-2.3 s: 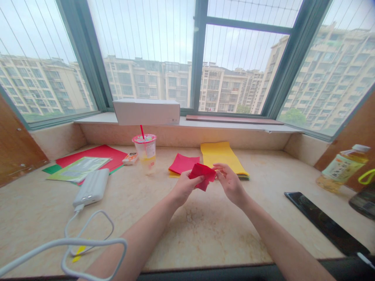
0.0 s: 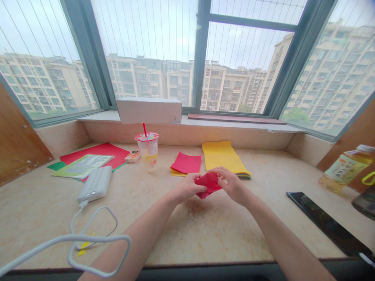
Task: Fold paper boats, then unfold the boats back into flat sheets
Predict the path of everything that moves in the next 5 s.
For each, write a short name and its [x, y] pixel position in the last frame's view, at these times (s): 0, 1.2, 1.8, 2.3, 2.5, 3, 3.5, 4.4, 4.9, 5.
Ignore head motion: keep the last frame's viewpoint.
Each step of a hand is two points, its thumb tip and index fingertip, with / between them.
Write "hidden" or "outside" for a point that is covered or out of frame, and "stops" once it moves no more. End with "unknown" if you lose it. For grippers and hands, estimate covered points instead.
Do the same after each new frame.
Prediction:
folded red paper: [209, 184] [211, 189] [202, 177] [201, 177] [199, 177] [203, 175] [210, 173] [205, 172] [204, 170] [203, 170]
left hand: [209, 191]/[208, 186] [212, 194]/[212, 185] [205, 170]/[204, 170] [206, 170]/[204, 170] [203, 168]/[200, 171] [201, 166]/[200, 169] [208, 172]/[208, 171] [203, 172]/[202, 171] [200, 169]/[199, 166] [199, 169]/[199, 167]
right hand: [219, 180]/[209, 173] [213, 179]/[212, 180] [212, 177]/[208, 172] [209, 183]/[201, 175] [206, 186]/[200, 179] [205, 182]/[203, 179] [218, 168]/[216, 168] [213, 174]/[214, 162] [215, 174]/[213, 165] [215, 175]/[213, 165]

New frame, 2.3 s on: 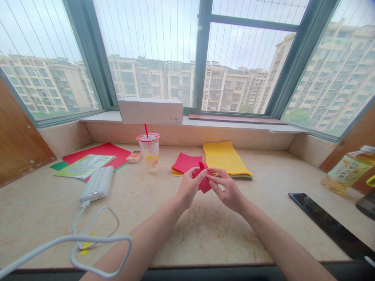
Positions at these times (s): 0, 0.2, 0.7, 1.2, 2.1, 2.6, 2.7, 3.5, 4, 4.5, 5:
folded red paper: [203, 178] [201, 178] [204, 176] [211, 173] [206, 173] [205, 170] [205, 170] [204, 174] [207, 175] [212, 181] [212, 186]
left hand: [208, 171]/[206, 171] [204, 169]/[201, 171] [203, 167]/[201, 170] [210, 173]/[209, 171] [205, 173]/[204, 171] [201, 169]/[200, 167] [201, 169]/[200, 167] [202, 170]/[200, 170] [204, 170]/[205, 174] [212, 177]/[209, 177] [216, 184]/[216, 182]
right hand: [210, 184]/[203, 176] [208, 187]/[201, 180] [207, 183]/[205, 179] [220, 169]/[217, 168] [215, 175]/[215, 163] [217, 175]/[215, 165] [217, 176]/[214, 166] [212, 184]/[207, 170] [217, 176]/[212, 172] [219, 173]/[217, 173] [215, 176]/[216, 166]

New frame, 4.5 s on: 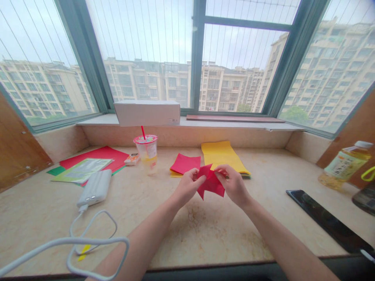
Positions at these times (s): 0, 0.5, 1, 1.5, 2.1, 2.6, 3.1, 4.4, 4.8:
folded red paper: [210, 181] [210, 186] [205, 175] [207, 176] [206, 175] [206, 175] [211, 175] [207, 174] [208, 178]
left hand: [209, 176]/[206, 177] [214, 183]/[214, 181] [206, 172]/[206, 172] [207, 173]/[207, 176] [202, 172]/[206, 171] [201, 168]/[203, 170] [207, 175]/[204, 168] [209, 179]/[211, 172] [212, 183]/[212, 184]
right hand: [217, 173]/[215, 172] [213, 176]/[214, 166] [207, 184]/[207, 178] [213, 175]/[211, 167] [218, 177]/[208, 172] [213, 174]/[209, 171] [218, 169]/[219, 162] [209, 178]/[206, 177] [212, 172]/[212, 166]

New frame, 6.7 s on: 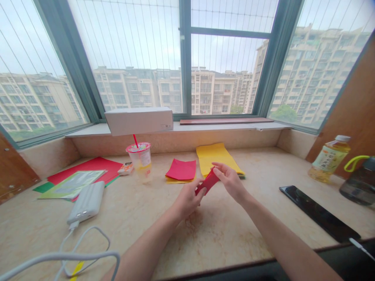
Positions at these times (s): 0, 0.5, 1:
left hand: [206, 189]/[208, 185] [197, 183]/[202, 180] [200, 184]/[205, 182]
right hand: [214, 168]/[211, 164] [206, 181]/[205, 180] [207, 185]/[204, 184]

